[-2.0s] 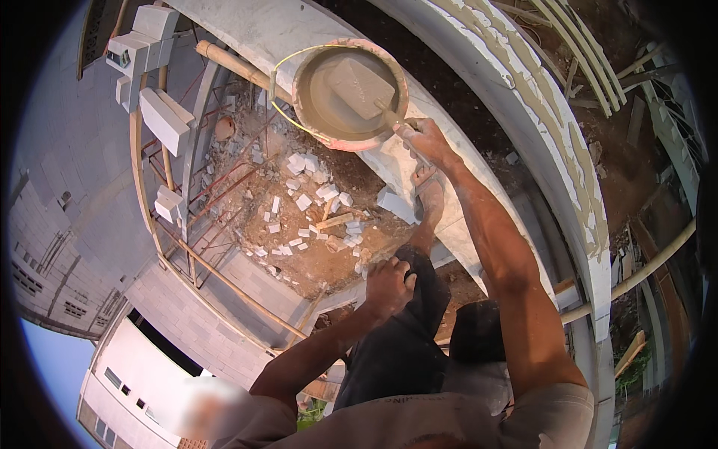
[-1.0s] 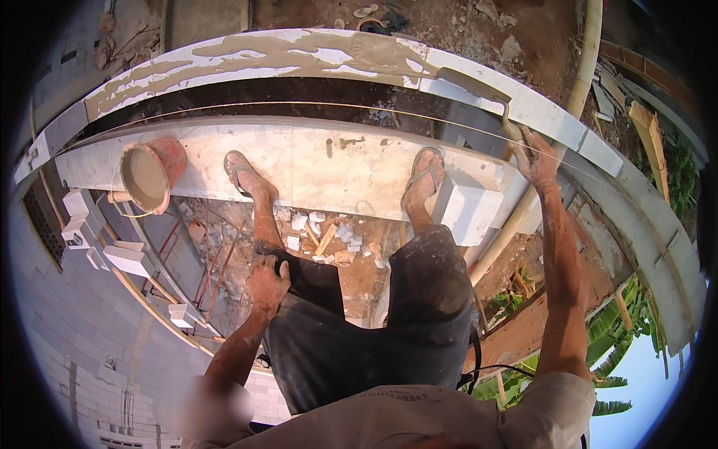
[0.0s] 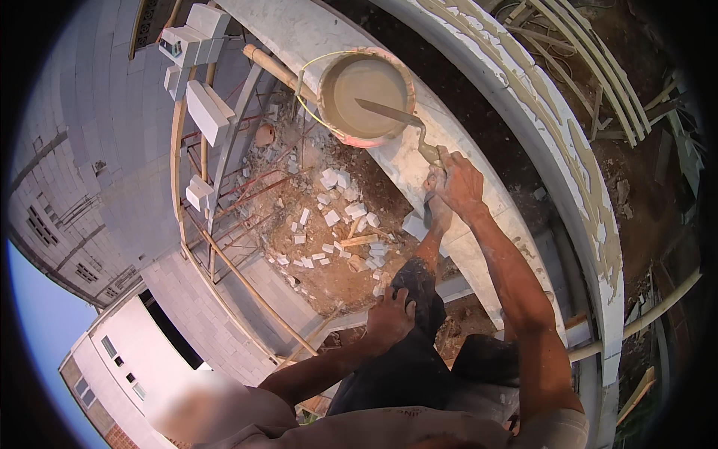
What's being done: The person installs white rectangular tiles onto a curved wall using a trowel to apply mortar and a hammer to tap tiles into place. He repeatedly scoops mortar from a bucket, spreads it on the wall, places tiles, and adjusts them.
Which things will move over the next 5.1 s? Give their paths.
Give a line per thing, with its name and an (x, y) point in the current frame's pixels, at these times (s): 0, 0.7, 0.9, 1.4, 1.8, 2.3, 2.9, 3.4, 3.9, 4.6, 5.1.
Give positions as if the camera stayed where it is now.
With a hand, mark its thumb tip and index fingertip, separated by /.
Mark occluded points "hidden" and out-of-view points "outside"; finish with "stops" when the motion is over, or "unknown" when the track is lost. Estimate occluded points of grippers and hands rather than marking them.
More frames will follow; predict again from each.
metal trowel with wooden handle: (402, 117) (383, 134) (484, 184) (604, 292) (610, 314) (611, 292) (461, 162) (374, 106) (462, 174) (614, 325) (595, 303)
left hand: (413, 306)/(402, 292) (405, 306)/(399, 295) (402, 301)/(397, 289) (421, 319)/(415, 305) (423, 320)/(418, 307) (424, 320)/(417, 307) (416, 303)/(406, 290) (415, 297)/(407, 285) (406, 293)/(398, 282) (428, 311)/(421, 300) (417, 295)/(412, 283)
right hand: (435, 172)/(441, 149) (427, 162)/(427, 162) (514, 232)/(508, 225) (593, 331)/(604, 324) (597, 342)/(608, 338) (600, 320)/(612, 315) (479, 226)/(489, 202) (398, 133)/(406, 132) (489, 219)/(486, 221) (596, 355)/(605, 352) (567, 297)/(571, 309)

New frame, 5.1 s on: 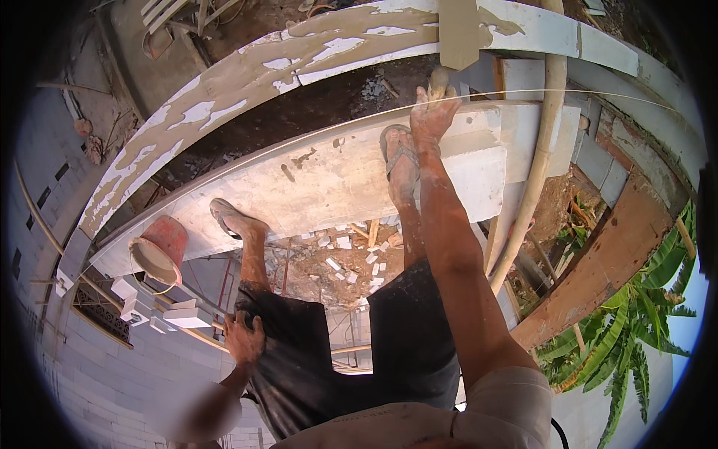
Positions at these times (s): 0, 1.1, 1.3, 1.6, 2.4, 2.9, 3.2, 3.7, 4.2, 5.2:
metal trowel with wooden handle: (457, 43) (547, 18) (535, 66) (267, 180) (164, 257) (118, 203) (150, 123) (141, 140) (155, 241) (123, 142)
left hand: (257, 319)/(246, 317) (261, 315)/(251, 312) (266, 312)/(255, 308) (261, 310)/(255, 305) (251, 311)/(254, 307) (262, 311)/(262, 306) (271, 312)/(270, 307) (271, 309)/(270, 306) stops
right hand: (419, 94)/(447, 90) (543, 39)/(534, 53) (539, 108)/(524, 117) (312, 235)/(316, 226) (174, 263)/(180, 252) (138, 221)/(136, 195) (182, 143)/(177, 113) (176, 167)/(168, 139) (173, 246)/(171, 235) (152, 157)/(149, 130)

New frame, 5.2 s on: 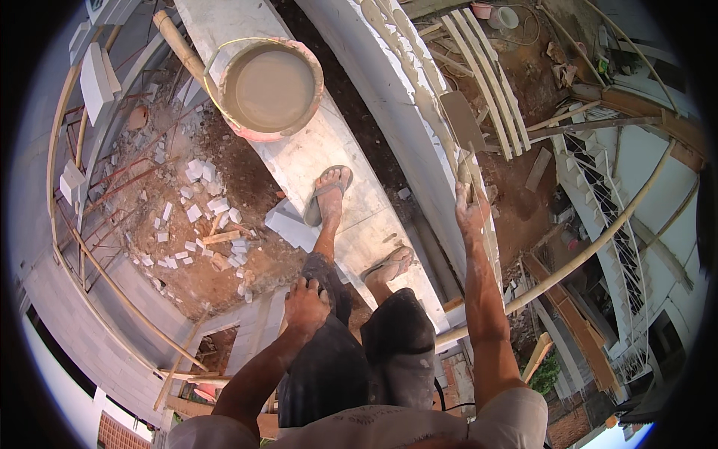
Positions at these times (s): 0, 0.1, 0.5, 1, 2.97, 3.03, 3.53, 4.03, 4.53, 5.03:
metal trowel with wooden handle: (464, 130) (451, 99) outside (298, 78) hidden hidden hidden hidden hidden hidden
left hand: (323, 293)/(314, 285) (322, 291)/(312, 283) (316, 279)/(307, 273) (316, 266)/(307, 259) (107, 88)/(107, 100) (103, 101)/(102, 114) (101, 96)/(102, 109) (113, 12)/(113, 18) (113, 4)/(112, 9) (107, 10)/(100, 22)
right hand: (459, 183)/(472, 176) (445, 161)/(461, 151) (396, 60)/(416, 47) (345, 143)/(354, 118) unknown

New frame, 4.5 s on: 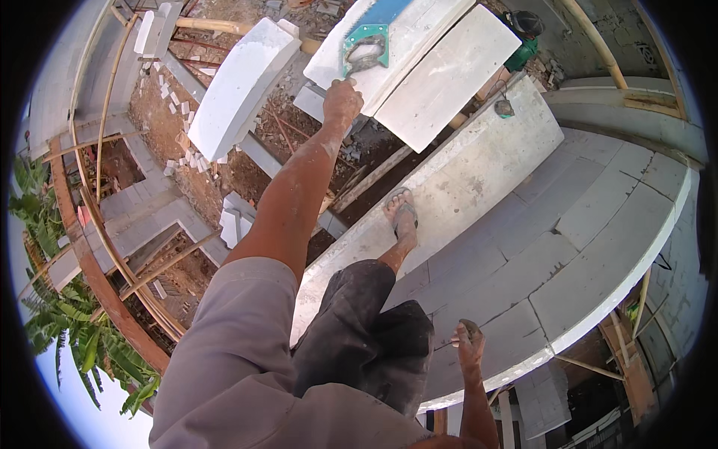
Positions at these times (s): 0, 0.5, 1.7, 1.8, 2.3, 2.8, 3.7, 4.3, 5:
blue hand saw with teal handle: (378, 19) (367, 33) (513, 144) (514, 160) (508, 155) (509, 145) (509, 145) (509, 145) hidden
white rectangular concrete block: (398, 34) (398, 34) (398, 34) (398, 34) (367, 59) (392, 65) (499, 166) (512, 236) (322, 302)
left hand: (357, 96)/(350, 88) (355, 67)/(331, 54) (419, 153)/(410, 146) (376, 122)/(367, 115) (322, 53)/(298, 57) (347, 76)/(329, 86) (459, 178)/(452, 178) (446, 308)/(476, 298) (300, 359)/(320, 340)
right hand: (459, 323)/(458, 320) (483, 222)/(479, 223) (489, 171)/(488, 186) (494, 182)/(493, 196) (477, 176)/(492, 185) (410, 70)/(424, 70) (542, 196)/(532, 188) (500, 252)/(509, 243) (264, 339)/(278, 318)

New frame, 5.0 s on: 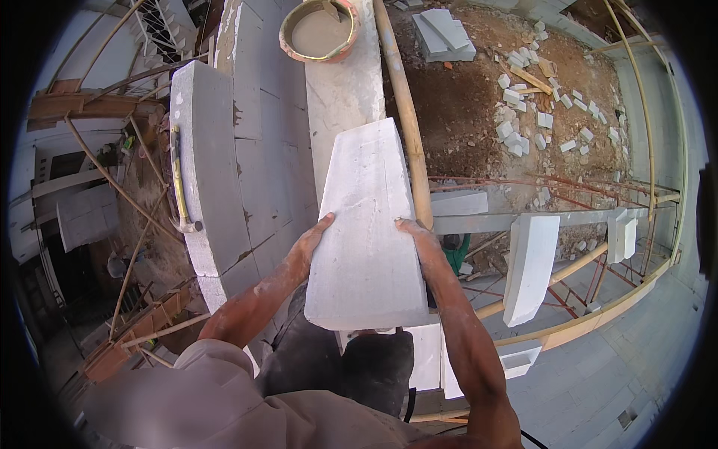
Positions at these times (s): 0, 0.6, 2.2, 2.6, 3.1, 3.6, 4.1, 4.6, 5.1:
metal trowel with wooden handle: (331, 11) (331, 11) (334, 38) (341, 25) outside (309, 28) (336, 60) (350, 87) (330, 117)
white rectangular concrete block: (365, 230) (332, 124) (310, 49) (317, 54) (312, 55) (317, 58) (322, 63) (314, 64) (314, 57)
left hand: (333, 215)/(336, 229) (259, 115)/(288, 125) (281, 39)/(253, 54) (275, 98)/(253, 46) (278, 99)/(255, 51) (280, 98)/(262, 54) (279, 95)/(264, 54) (274, 91)/(263, 49) (273, 89)/(263, 48)
right hand: (399, 223)/(397, 225) (360, 77)/(359, 99) (352, 44)/(354, 39) (373, 30)/(379, 31) outside (359, 25)/(341, 3) (401, 54)/(370, 22) (353, 113)/(353, 80) (327, 143)/(328, 104)

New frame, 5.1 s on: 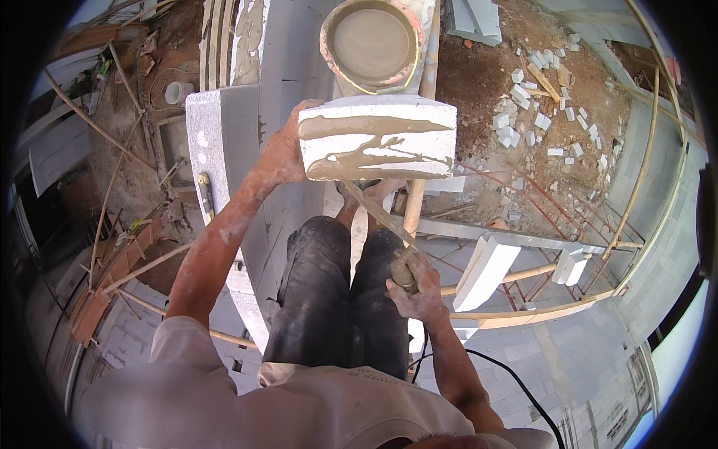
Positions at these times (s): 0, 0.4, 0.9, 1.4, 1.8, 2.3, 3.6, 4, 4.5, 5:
metal trowel with wooden handle: (384, 219) (473, 161) (389, 37) (436, 45) (458, 155) (455, 167) (388, 47) stops
white rectangular concrete block: (377, 135) (379, 136) (383, 135) (385, 140) (382, 137) (383, 134) (372, 166) (334, 167) (316, 171) (388, 126)
left hand: (332, 174)/(321, 106) (333, 173)/(319, 104) (336, 178)/(323, 115) (339, 175)/(324, 112) (337, 171)/(324, 107) (338, 173)/(323, 107) (314, 195)/(316, 139) (294, 174)/(294, 164) (327, 189)/(336, 184) (379, 159)/(394, 154)
right hand: (390, 278)/(398, 250) (506, 216)/(514, 201) (429, 70)/(423, 50) (483, 82)/(478, 75) (515, 231)/(521, 206) (508, 213)/(510, 182) (415, 139)/(417, 122) (383, 167)/(398, 120) (381, 174)/(388, 119) (465, 216)/(519, 124)

